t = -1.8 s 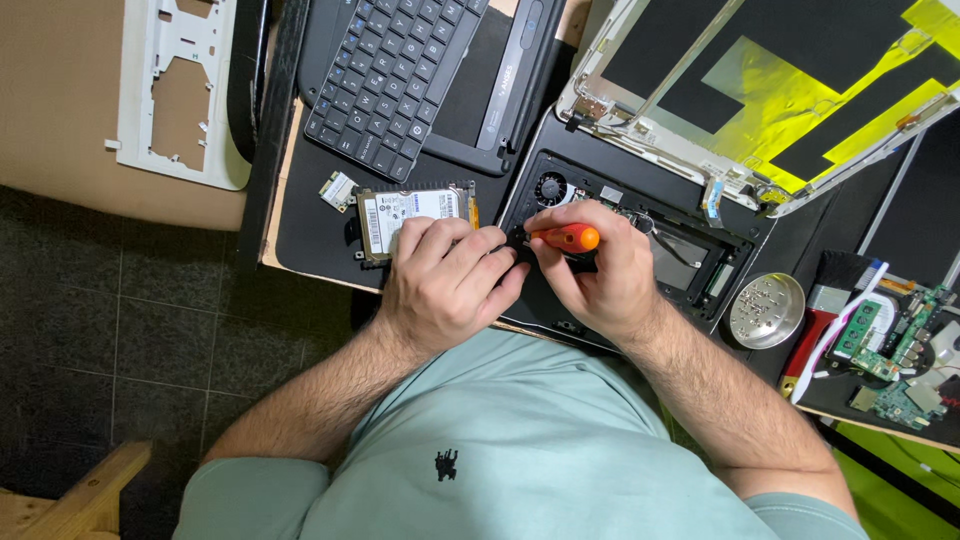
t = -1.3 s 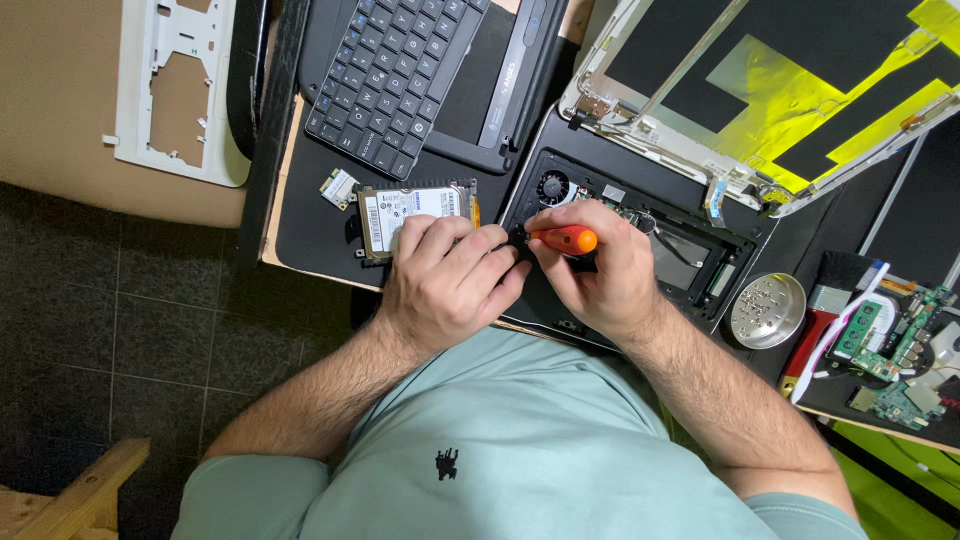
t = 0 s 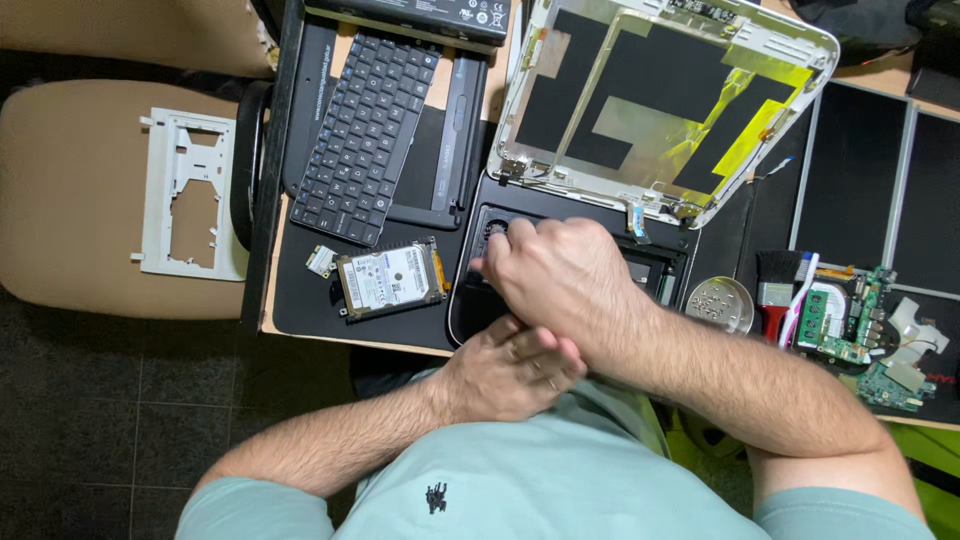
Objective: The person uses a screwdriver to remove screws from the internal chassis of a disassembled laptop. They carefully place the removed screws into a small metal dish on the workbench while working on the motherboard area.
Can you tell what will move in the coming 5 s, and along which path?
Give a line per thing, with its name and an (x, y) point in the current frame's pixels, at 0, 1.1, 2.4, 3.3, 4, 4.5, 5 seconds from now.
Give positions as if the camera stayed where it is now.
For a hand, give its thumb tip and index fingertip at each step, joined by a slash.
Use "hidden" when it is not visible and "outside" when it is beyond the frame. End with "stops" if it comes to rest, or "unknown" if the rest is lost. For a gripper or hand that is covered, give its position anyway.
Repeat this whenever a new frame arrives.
orange-handled screwdriver: hidden hidden hidden hidden hidden (588, 286) (664, 362)
left hand: (560, 383)/(591, 365) (486, 330)/(471, 317) (487, 311)/(473, 315) (487, 311)/(474, 316) (487, 309)/(474, 319) (490, 311)/(484, 300) (555, 324)/(547, 306)
right hand: (494, 263)/(513, 264) (519, 275)/(516, 282) (491, 283)/(490, 278) (490, 280)/(490, 278) (484, 278)/(488, 274) (578, 293)/(587, 285) (637, 353)/(638, 354)

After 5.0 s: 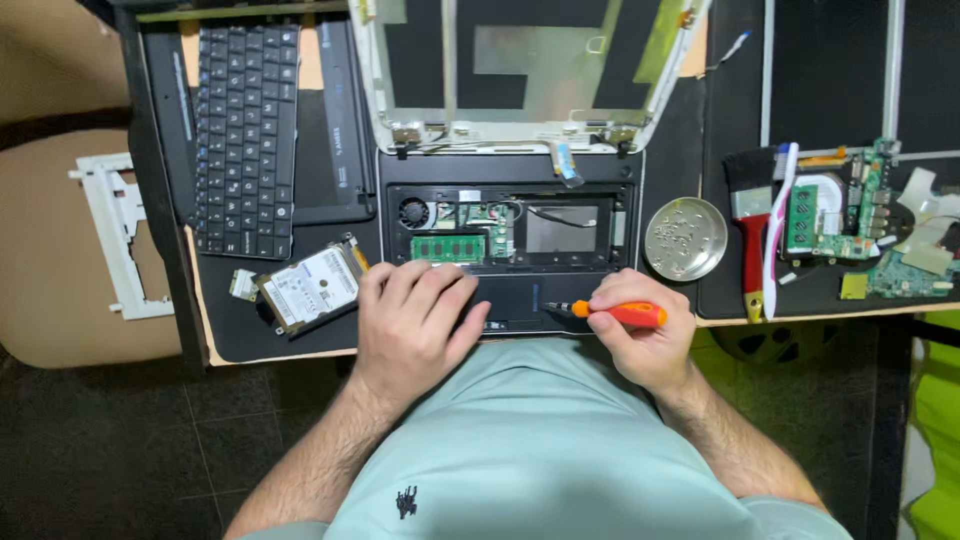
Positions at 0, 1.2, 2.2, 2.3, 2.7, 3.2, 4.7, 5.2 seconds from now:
orange-handled screwdriver: (618, 312) (657, 340) (751, 253) (749, 253) (773, 256) (779, 263) (795, 265) (774, 262)
left hand: (487, 299)/(476, 281) (564, 295)/(538, 288) stops
right hand: (587, 308)/(591, 308) (628, 346)/(620, 334) (732, 234)/(751, 237) (732, 237)/(752, 238) (767, 258)/(776, 248) (747, 247)/(763, 242) (763, 242)/(794, 247) (742, 240)/(774, 244)

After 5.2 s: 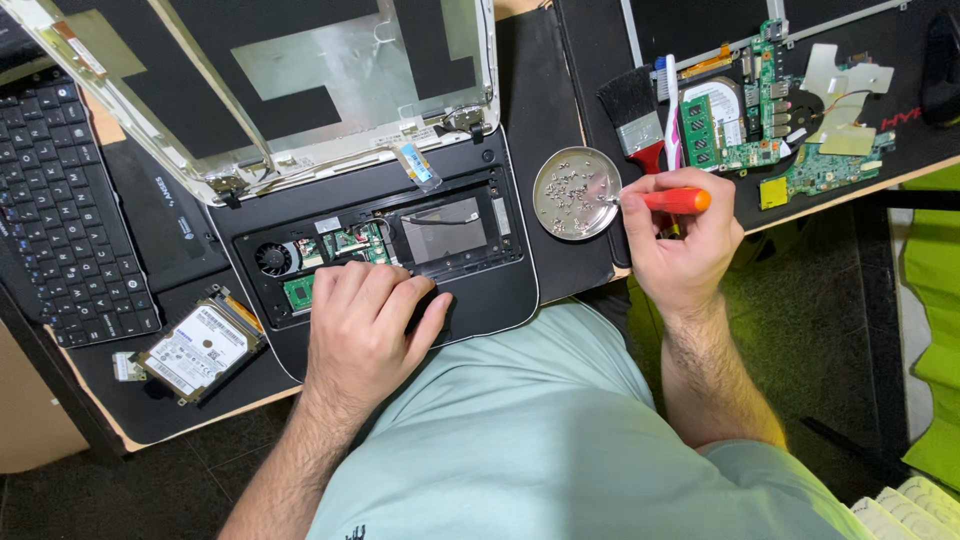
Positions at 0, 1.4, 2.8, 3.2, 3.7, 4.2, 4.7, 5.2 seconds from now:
orange-handled screwdriver: (666, 199) (496, 244) (489, 276) (591, 248) (585, 252) (572, 252) stops
left hand: (447, 290)/(428, 288) (425, 280)/(417, 254) (427, 278)/(422, 265) (470, 306)/(456, 280) (496, 305)/(484, 277) (464, 357)/(456, 346) (400, 319)/(382, 315) (395, 318)/(386, 309)
right hand: (629, 184)/(662, 180) (469, 250)/(500, 214) (451, 276)/(489, 254) (563, 248)/(596, 214) (547, 251)/(582, 219) (531, 253)/(568, 215) (539, 247)/(575, 217) (527, 245)/(563, 210)

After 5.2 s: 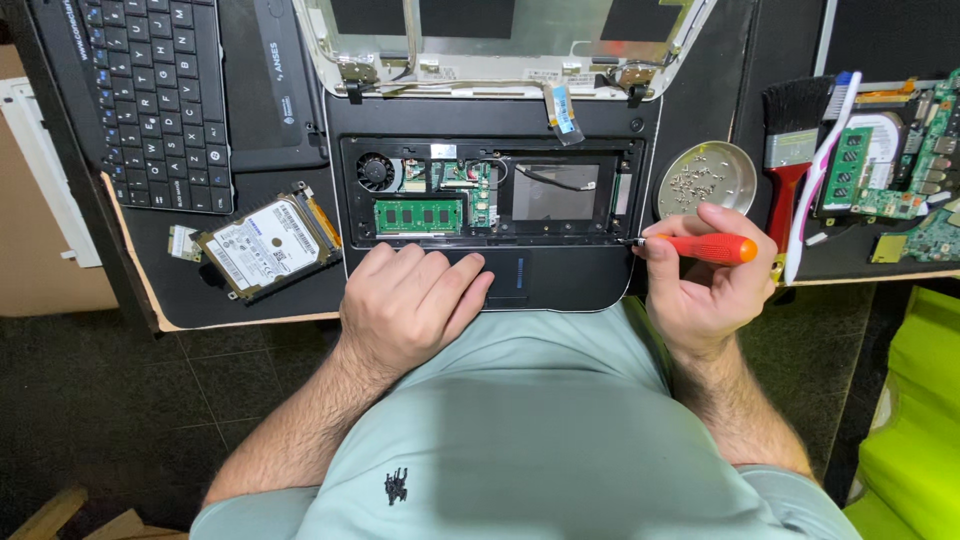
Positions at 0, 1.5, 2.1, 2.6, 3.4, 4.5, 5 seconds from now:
orange-handled screwdriver: (696, 246) (699, 247) (691, 250) (689, 251) (681, 254) (678, 255) (689, 245)
right hand: (650, 232)/(702, 206) (650, 233)/(704, 206) (642, 235)/(696, 214) (639, 237)/(690, 217) (634, 239)/(682, 220) (632, 241)/(675, 222) (643, 232)/(703, 214)

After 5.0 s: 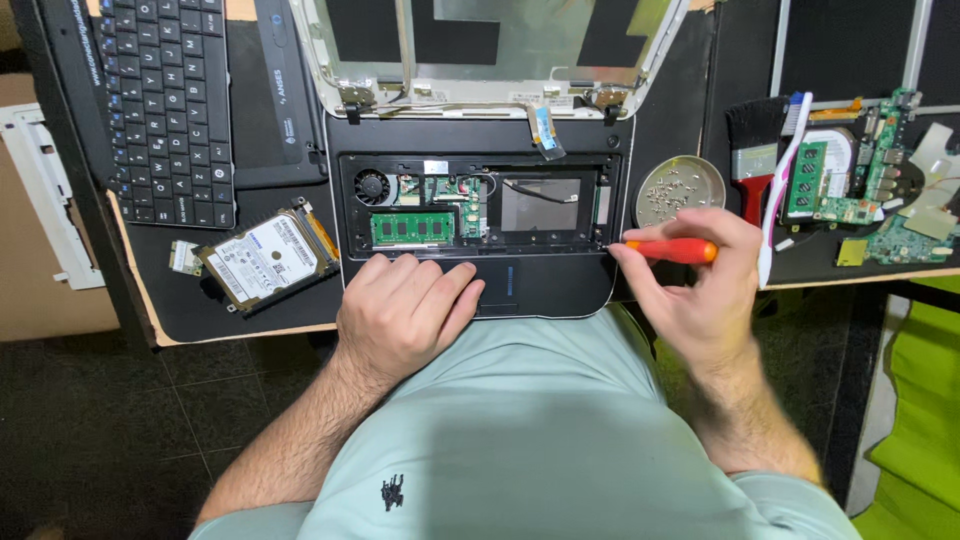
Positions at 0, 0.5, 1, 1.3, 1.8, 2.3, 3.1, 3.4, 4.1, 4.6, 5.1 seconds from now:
orange-handled screwdriver: (666, 249) (624, 255) (625, 260) (622, 255) hidden hidden hidden hidden hidden (615, 253) hidden
right hand: (623, 239)/(676, 219) (618, 268)/(671, 282) (635, 275)/(681, 279) (665, 257)/(671, 272) (623, 262)/(671, 278) (623, 274)/(648, 261) (617, 269)/(649, 264) (684, 268)/(656, 272) (682, 272)/(655, 265) (685, 274)/(664, 277) (651, 265)/(654, 271)

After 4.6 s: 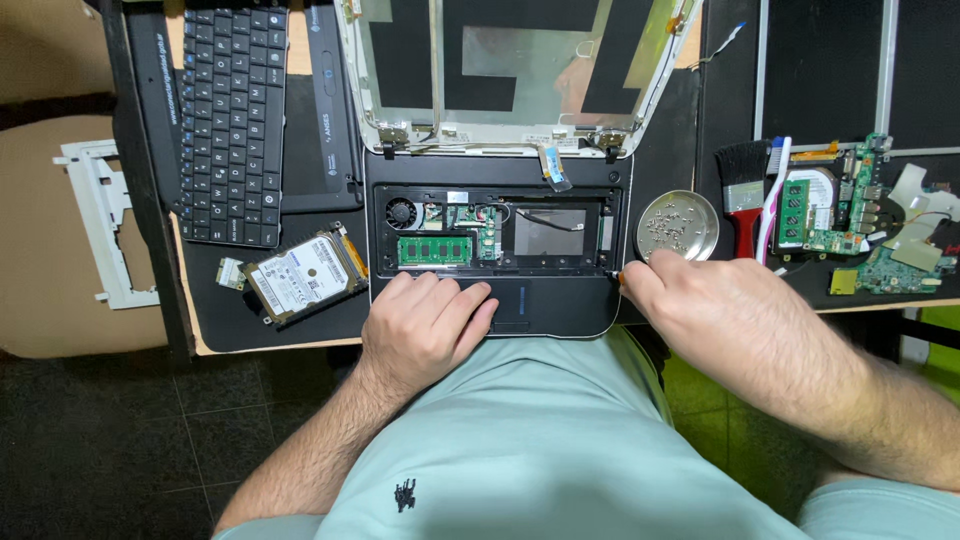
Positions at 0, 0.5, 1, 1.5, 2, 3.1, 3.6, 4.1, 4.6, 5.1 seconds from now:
orange-handled screwdriver: (618, 276) hidden hidden hidden (776, 254) (749, 261) (749, 258) (746, 257) (777, 261) (792, 244)
left hand: (497, 298)/(481, 290) (498, 297)/(482, 290) (497, 298)/(481, 290) (498, 297)/(482, 290) (503, 297)/(486, 292) (610, 322)/(611, 264) (609, 321)/(611, 265) stops
right hand: (683, 296)/(663, 297) (652, 288)/(654, 292) (661, 282)/(655, 300) (664, 285)/(651, 288) (731, 259)/(752, 245) (722, 238)/(751, 248) (720, 234)/(745, 249) (718, 234)/(744, 248) (748, 238)/(779, 248) (771, 231)/(790, 230)

